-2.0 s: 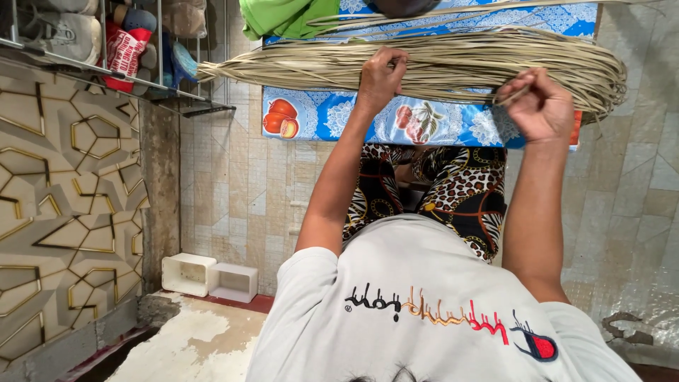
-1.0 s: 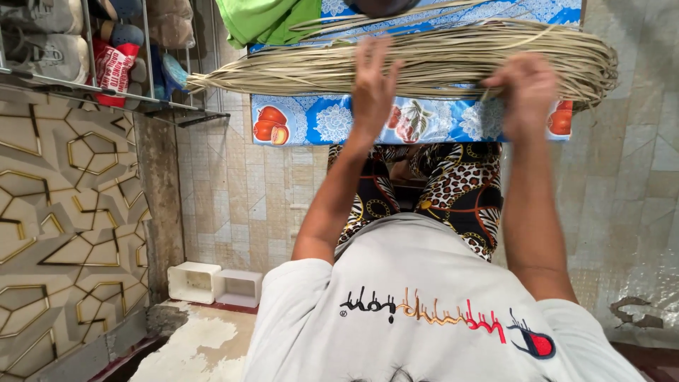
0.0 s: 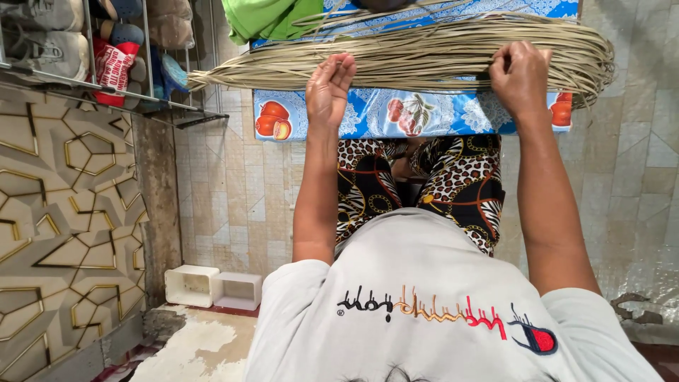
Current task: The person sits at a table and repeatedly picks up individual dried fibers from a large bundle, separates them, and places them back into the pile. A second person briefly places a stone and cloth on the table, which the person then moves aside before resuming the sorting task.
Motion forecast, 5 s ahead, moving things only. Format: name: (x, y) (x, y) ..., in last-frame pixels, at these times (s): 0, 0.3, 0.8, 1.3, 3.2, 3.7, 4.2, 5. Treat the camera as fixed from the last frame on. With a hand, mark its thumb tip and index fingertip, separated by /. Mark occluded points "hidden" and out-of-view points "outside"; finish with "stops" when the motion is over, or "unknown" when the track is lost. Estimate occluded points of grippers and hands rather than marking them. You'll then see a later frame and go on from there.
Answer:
long dried fiber strand: (424, 68) (428, 61) (445, 71) (483, 70) (489, 93) (481, 82) (445, 105) (485, 42)
left hand: (334, 60)/(339, 55) (314, 60)/(319, 55) (362, 64)/(368, 61) (412, 121)/(417, 121) (345, 119)/(347, 122) (339, 102)/(338, 105) (370, 110)/(371, 115) (380, 91)/(382, 93)
right hand: (500, 59)/(498, 66) (545, 50)/(543, 55) (484, 76)/(470, 83) (463, 60)/(455, 72) outside unknown

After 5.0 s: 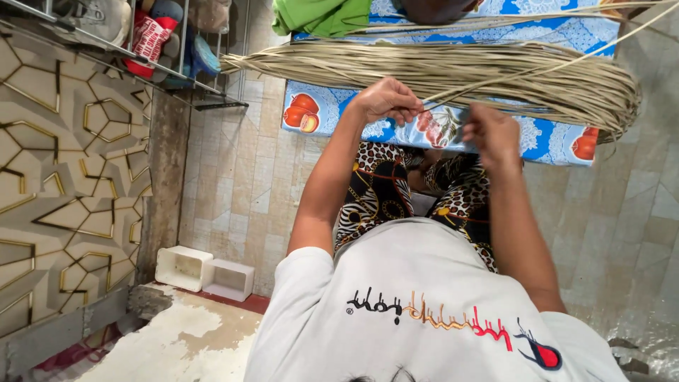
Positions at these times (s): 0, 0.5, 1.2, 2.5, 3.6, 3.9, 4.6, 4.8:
long dried fiber strand: (530, 72) (481, 76) (498, 75) (500, 4) hidden hidden hidden hidden
left hand: (419, 104)/(419, 107) (427, 103)/(427, 109) (426, 99)/(427, 108) (354, 19)/(353, 25) (422, 93)/(422, 92) (441, 75)/(443, 73) (453, 60)/(456, 57) (456, 62)/(459, 61)
right hand: (481, 105)/(476, 108) (435, 93)/(427, 93) (437, 92)/(434, 88) outside (468, 53)/(470, 52) (458, 60)/(462, 56) (462, 60)/(468, 60) (461, 62)/(467, 64)

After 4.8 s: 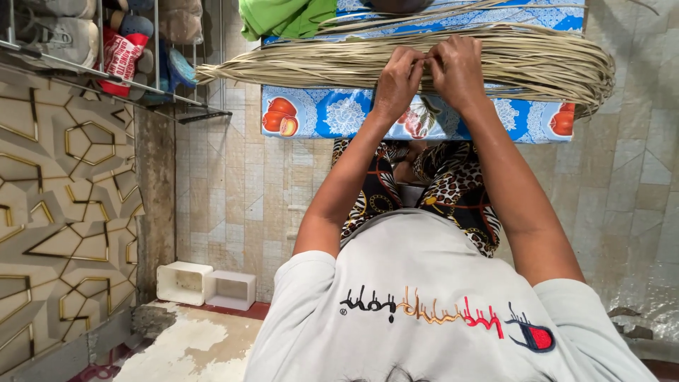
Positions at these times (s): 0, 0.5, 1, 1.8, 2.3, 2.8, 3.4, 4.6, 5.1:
long dried fiber strand: hidden hidden (434, 61) (466, 63) (493, 60) (434, 70) (439, 52) (441, 82) (446, 75)
left hand: (422, 60)/(424, 59) (424, 60)/(424, 62) (422, 61)/(423, 61) (405, 54)/(407, 56) (409, 53)/(410, 44) (430, 66)/(432, 65) (347, 54)/(346, 49) (372, 79)/(373, 78) (358, 79)/(361, 79)
right hand: (427, 59)/(433, 61) (438, 58)/(438, 65) (442, 61)/(444, 69) (483, 54)/(490, 58) (512, 42)/(515, 45) (444, 69)/(447, 77) (532, 47)/(533, 50) (468, 65)/(460, 64) (491, 49)/(489, 52)

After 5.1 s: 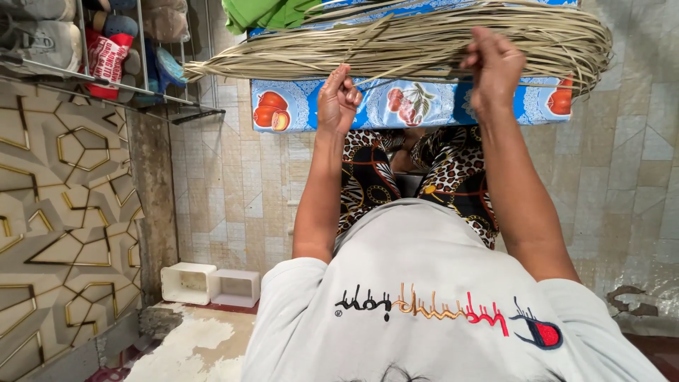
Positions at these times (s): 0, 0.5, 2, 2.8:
long dried fiber strand: (435, 59) (440, 53) (495, 79) (491, 81)
left hand: (345, 69)/(348, 68) (373, 77)/(374, 75) (404, 125)/(401, 128) (384, 126)/(384, 131)
right hand: (479, 29)/(477, 33) (468, 62)/(482, 50) outside/(605, 2) outside/(599, 12)

